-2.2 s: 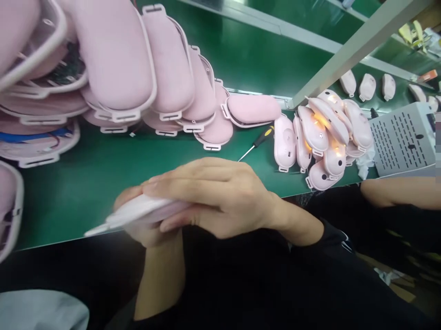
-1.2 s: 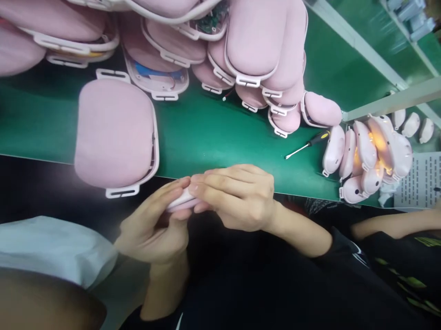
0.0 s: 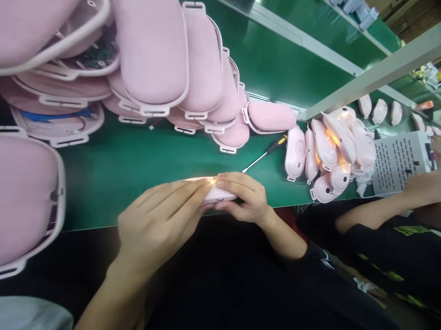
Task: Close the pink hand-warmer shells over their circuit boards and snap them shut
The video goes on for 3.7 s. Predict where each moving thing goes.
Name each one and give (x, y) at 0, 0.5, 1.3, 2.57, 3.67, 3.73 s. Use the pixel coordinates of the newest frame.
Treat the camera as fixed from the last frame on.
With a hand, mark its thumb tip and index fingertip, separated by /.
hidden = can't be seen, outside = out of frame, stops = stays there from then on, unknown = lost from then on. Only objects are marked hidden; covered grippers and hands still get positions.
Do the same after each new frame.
pink hand warmer with orange light: (210, 191) (206, 220) (118, 279) (165, 264) (149, 211) (143, 210)
black and yellow screwdriver: (265, 154) (265, 154) (213, 237) (215, 248) (235, 225) (233, 222)
right hand: (211, 203)/(209, 186) (241, 243)/(232, 222) (232, 239)/(207, 238) (225, 253)/(208, 243) (240, 235)/(224, 222) (238, 233)/(222, 219)

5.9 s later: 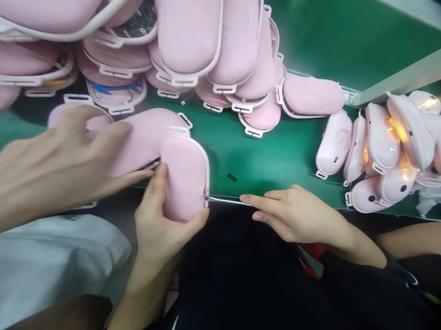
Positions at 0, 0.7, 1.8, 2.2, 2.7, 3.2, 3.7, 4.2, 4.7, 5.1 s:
pink hand warmer with orange light: hidden (201, 182) (216, 186) (220, 204) (213, 206) (216, 170) (221, 172) (228, 183) (219, 184) (216, 182)
black and yellow screwdriver: (248, 203) (253, 201) (260, 206) (263, 215) (254, 204) (254, 184) (255, 193) (259, 196) (256, 212) (257, 210)
right hand: (251, 213)/(238, 197) (252, 212)/(240, 196) (263, 212)/(241, 198) (260, 218)/(252, 219) (250, 208)/(227, 204) (250, 191)/(229, 183) (250, 197)/(243, 189) (264, 197)/(257, 190) (261, 215)/(245, 206) (260, 214)/(251, 206)

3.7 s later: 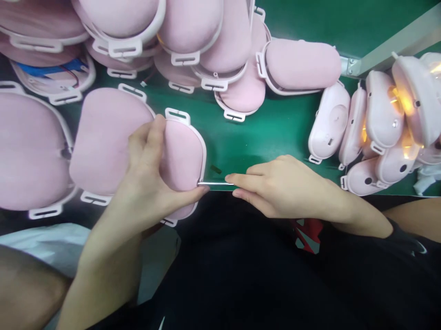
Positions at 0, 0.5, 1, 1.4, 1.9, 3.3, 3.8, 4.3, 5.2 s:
pink hand warmer with orange light: (181, 167) (184, 178) (180, 177) (182, 174) (179, 169) (244, 195) (239, 195) outside outside
black and yellow screwdriver: (238, 185) (241, 189) (239, 206) (242, 203) (245, 203) (275, 153) stops
pink padded hand warmer: (109, 142) (109, 142) (109, 142) (109, 142) (109, 142) (109, 142) (109, 142) (145, 167) (193, 200)
left hand: (206, 197)/(165, 114) (203, 202)/(181, 129) (201, 192)/(166, 123) (201, 186)/(161, 122) (202, 182)/(151, 119) unknown
right hand: (234, 190)/(228, 181) (248, 189)/(242, 181) (246, 209)/(230, 200) (246, 207)/(238, 199) (251, 208)/(254, 207) (254, 200)/(245, 184) (253, 192)/(243, 178) outside (201, 238)/(174, 171)

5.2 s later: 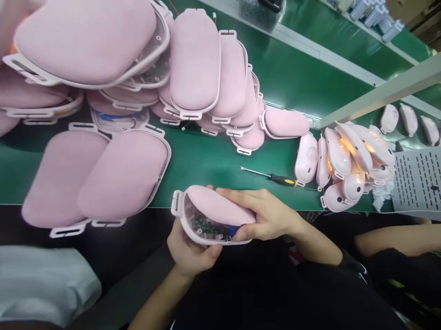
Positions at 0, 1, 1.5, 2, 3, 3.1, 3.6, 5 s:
pink padded hand warmer: (215, 215) (196, 212) (195, 192) (212, 208) (224, 207) (225, 209) (224, 204) (205, 200)
left hand: (223, 240)/(201, 196) (217, 222)/(198, 187) (199, 211)/(190, 186) (193, 228)/(207, 172) (228, 225)/(210, 184) (218, 212)/(214, 190) (226, 197)/(230, 188) (201, 220)/(194, 215)
right hand: (225, 244)/(208, 191) (222, 232)/(209, 201) (201, 237)/(205, 174) (230, 241)/(219, 169) (247, 203)/(224, 173) (253, 206)/(227, 187) (247, 203)/(233, 196) (209, 211)/(192, 210)

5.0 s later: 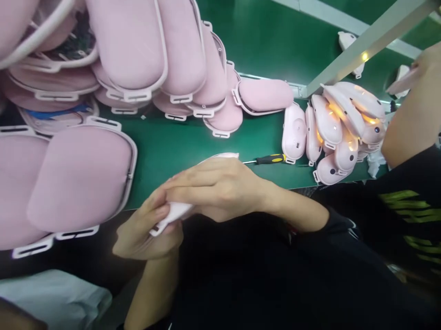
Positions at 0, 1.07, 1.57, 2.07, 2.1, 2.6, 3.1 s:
pink padded hand warmer: (189, 194) (346, 133) (402, 127) hidden hidden hidden hidden
pink padded hand warmer: (81, 180) hidden hidden (151, 203) (154, 202) (167, 201) (170, 200)
right hand: (184, 204)/(166, 206) (349, 163)/(356, 136) (345, 151)/(361, 118) (190, 234)/(170, 188) (191, 232)/(170, 189) (204, 214)/(174, 187) (210, 212)/(183, 181)

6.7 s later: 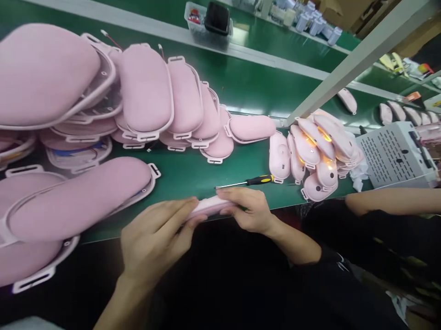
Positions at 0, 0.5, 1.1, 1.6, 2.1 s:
pink padded hand warmer: (207, 207) (225, 210) (137, 246) (118, 251) (148, 220)
left hand: (196, 206)/(200, 197) (222, 223)/(210, 204) (149, 258)/(120, 249) (91, 274)/(90, 256) (142, 233)/(126, 230)
right hand: (214, 208)/(209, 194) (231, 229)/(222, 206) (158, 250)/(149, 225) (129, 251)/(126, 229) (165, 230)/(159, 213)

